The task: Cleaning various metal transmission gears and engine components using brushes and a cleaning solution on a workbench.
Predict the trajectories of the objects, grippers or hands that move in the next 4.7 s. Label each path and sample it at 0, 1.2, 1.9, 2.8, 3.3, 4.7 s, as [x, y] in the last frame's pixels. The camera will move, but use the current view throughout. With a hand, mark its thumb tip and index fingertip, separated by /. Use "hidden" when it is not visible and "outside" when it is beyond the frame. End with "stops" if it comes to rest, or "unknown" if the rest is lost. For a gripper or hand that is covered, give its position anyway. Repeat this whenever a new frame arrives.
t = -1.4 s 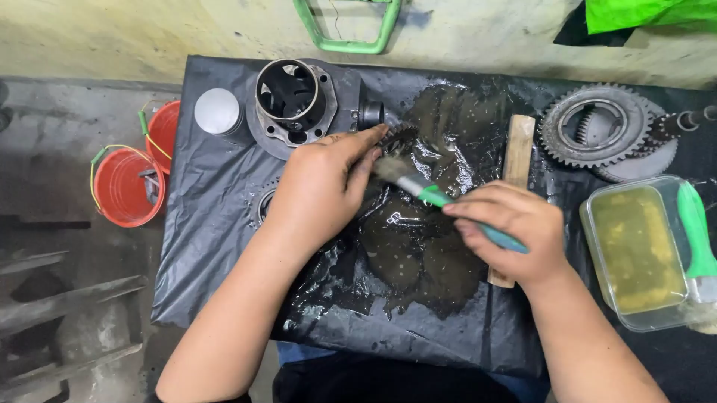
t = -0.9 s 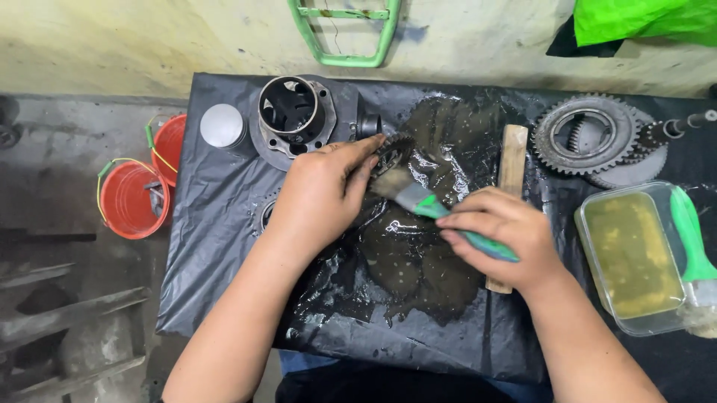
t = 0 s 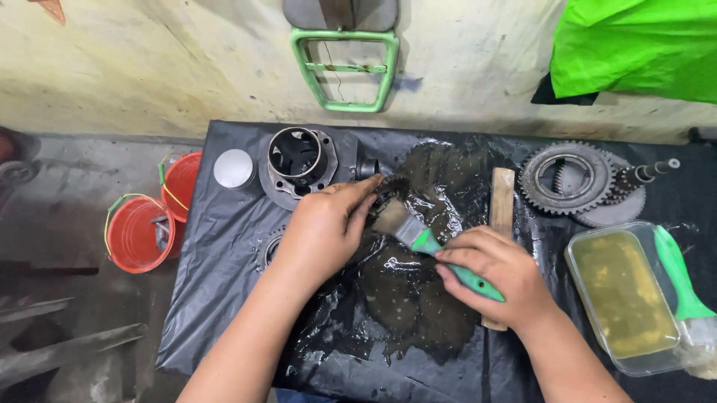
oily dark metal ring gear: [387, 197] [381, 202] [370, 230] [369, 221] [368, 217] hidden
green-handled paintbrush: [431, 245] [465, 218] [484, 213] [493, 212] [486, 214] [504, 196]
left hand: [370, 199]/[382, 180] [372, 199]/[382, 181] [375, 224]/[392, 202] [393, 230]/[402, 220] [350, 209]/[353, 189] [294, 206]/[379, 165]
right hand: [438, 269]/[440, 260] [470, 239]/[475, 233] [507, 227]/[501, 228] [518, 221]/[509, 225] [511, 225]/[505, 222] [518, 234]/[509, 212]

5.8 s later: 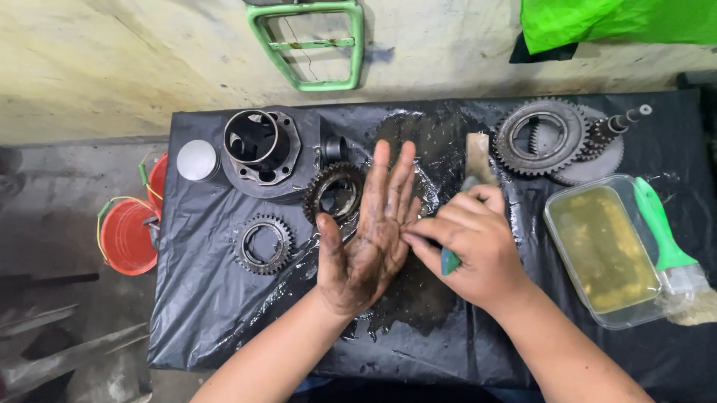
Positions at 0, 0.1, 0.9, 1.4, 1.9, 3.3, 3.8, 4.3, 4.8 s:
oily dark metal ring gear: [338, 195] [338, 195] [338, 195] [338, 195] [352, 201] [408, 235] [422, 245] [415, 251] [385, 279]
green-handled paintbrush: [462, 213] [475, 208] [515, 208] [523, 210] [524, 211] [517, 222] [518, 245] [522, 258] [531, 237]
left hand: [321, 217]/[387, 145] [321, 217]/[393, 146] [355, 221]/[372, 205] [349, 227]/[316, 221] [343, 214]/[341, 159] [366, 224]/[386, 207] [386, 242]/[385, 226] [320, 200]/[395, 185] [341, 207]/[447, 214]
right hand: [403, 238]/[411, 232] [415, 219]/[423, 215] [465, 199]/[457, 192] [457, 199]/[477, 196] [457, 197]/[470, 191] [443, 233]/[454, 210] [460, 232]/[472, 222] [460, 259]/[463, 236] [479, 216]/[471, 201]

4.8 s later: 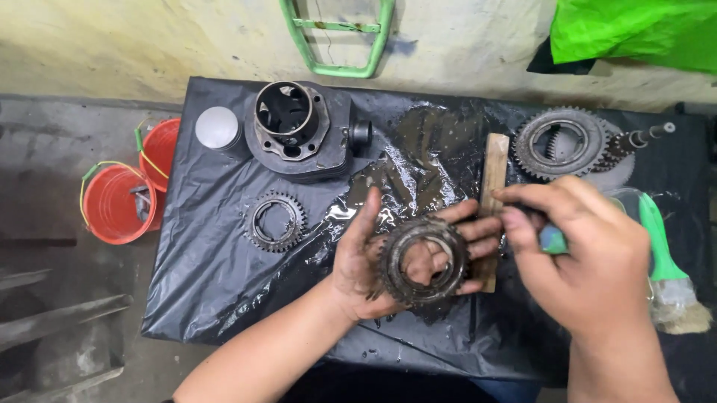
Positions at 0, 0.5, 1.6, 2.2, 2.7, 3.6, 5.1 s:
oily dark metal ring gear: [425, 261] [410, 247] [418, 273] [409, 261] [396, 240] [415, 233] [393, 221]
green-handled paintbrush: [557, 236] [507, 253] [508, 260] [540, 250] [598, 258] [658, 261] [658, 261]
wooden wire brush: [490, 206] [490, 206] [490, 206] [490, 206] [490, 206] [490, 206] [516, 216]
left hand: [375, 188]/[476, 207] [333, 186]/[440, 170] [371, 220]/[466, 207] [355, 214]/[445, 192] [346, 192]/[424, 173] [367, 182]/[432, 176] [359, 184]/[422, 168]
right hand: [515, 210]/[508, 195] [416, 310]/[414, 267] [398, 321]/[396, 268] [420, 293]/[422, 246] [638, 274]/[600, 253] outside [545, 258]/[521, 216]

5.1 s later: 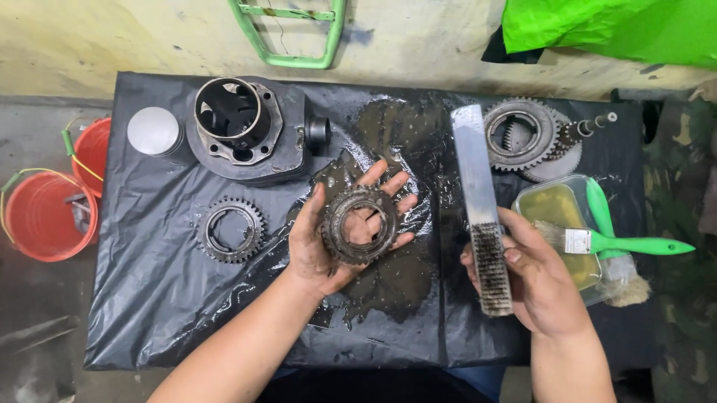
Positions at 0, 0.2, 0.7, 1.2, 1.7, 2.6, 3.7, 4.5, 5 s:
oily dark metal ring gear: [360, 225] [360, 225] [366, 228] [365, 228] [366, 230] [376, 239] [378, 230] stops
wooden wire brush: [481, 209] [487, 203] [433, 195] [403, 204] [402, 215] [442, 218] [458, 199] [461, 207] [431, 231]
left hand: [321, 186]/[386, 165] [323, 187]/[388, 165] [330, 191]/[393, 168] [336, 190]/[389, 167] [335, 189]/[392, 171] [353, 202]/[407, 185] [356, 197]/[410, 181] [353, 197]/[407, 178] [358, 203]/[408, 180]
right hand: [510, 251]/[485, 208] [501, 260]/[494, 209] [437, 251]/[433, 218] [394, 264]/[403, 207] [403, 267]/[384, 220] [420, 203]/[433, 219] [447, 172]/[463, 199] [441, 187]/[454, 209] [405, 215]/[419, 230]

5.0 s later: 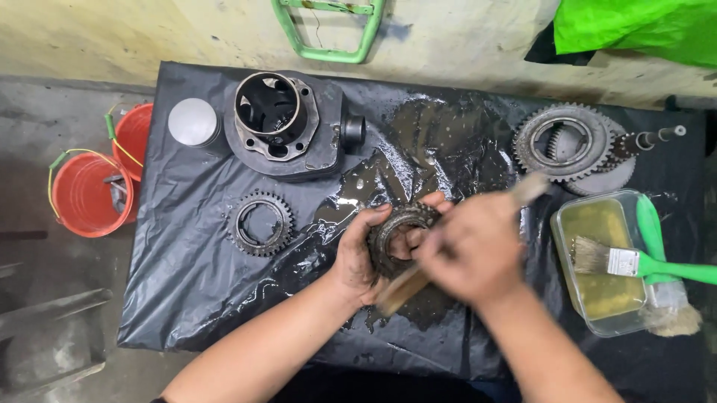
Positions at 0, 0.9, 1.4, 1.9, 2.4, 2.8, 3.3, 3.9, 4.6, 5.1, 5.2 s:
wooden wire brush: [462, 244] [444, 260] [470, 237] [508, 215] [501, 225] [504, 224] [458, 252] [493, 223] [450, 256] [480, 232] [507, 218]
left hand: [386, 210]/[439, 189] [397, 201]/[452, 191] [389, 209]/[446, 215] [385, 209]/[438, 201] [391, 212]/[446, 203] [389, 209]/[444, 200] [383, 210]/[440, 200] [381, 210]/[435, 198] [381, 213]/[432, 191] stops
right hand: [435, 225]/[448, 241] [401, 251]/[414, 264] [441, 223]/[451, 242] [500, 183]/[511, 211] [488, 201]/[487, 225] [497, 200]/[498, 228] [426, 241]/[436, 257] [482, 193]/[485, 214] [418, 248]/[430, 264] [458, 213]/[468, 232] [498, 189]/[508, 220]

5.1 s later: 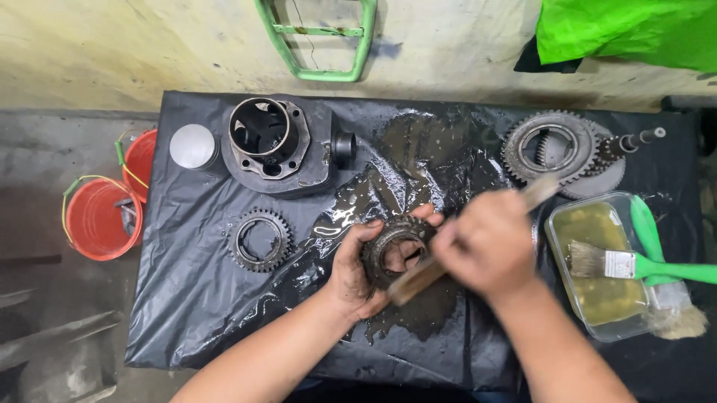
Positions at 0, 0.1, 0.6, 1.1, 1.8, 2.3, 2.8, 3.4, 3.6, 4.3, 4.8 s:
oily dark metal ring gear: [400, 252] [401, 253] [403, 251] [402, 253] [407, 259] [406, 258] [404, 263] [417, 265] [405, 266] stops
wooden wire brush: [473, 240] [498, 225] [497, 227] [470, 247] [493, 225] [465, 241] [467, 244] [495, 232] [463, 247] [462, 250] [458, 252]
left hand: [378, 226]/[432, 203] [377, 225]/[428, 202] [377, 227]/[431, 202] [380, 223]/[431, 203] [387, 233]/[438, 215] [393, 232]/[433, 238] [405, 222]/[430, 267] [406, 229]/[447, 237] [409, 237]/[445, 240] [385, 288]/[418, 244] [426, 259]/[448, 240]
right hand: [450, 221]/[461, 240] [487, 197]/[499, 227] [481, 205]/[494, 230] [446, 228]/[461, 248] [484, 200]/[497, 227] [442, 223]/[458, 245] [444, 232]/[456, 253] [481, 217]/[495, 243] [441, 236]/[457, 256] [453, 228]/[467, 256] [442, 235]/[460, 262]

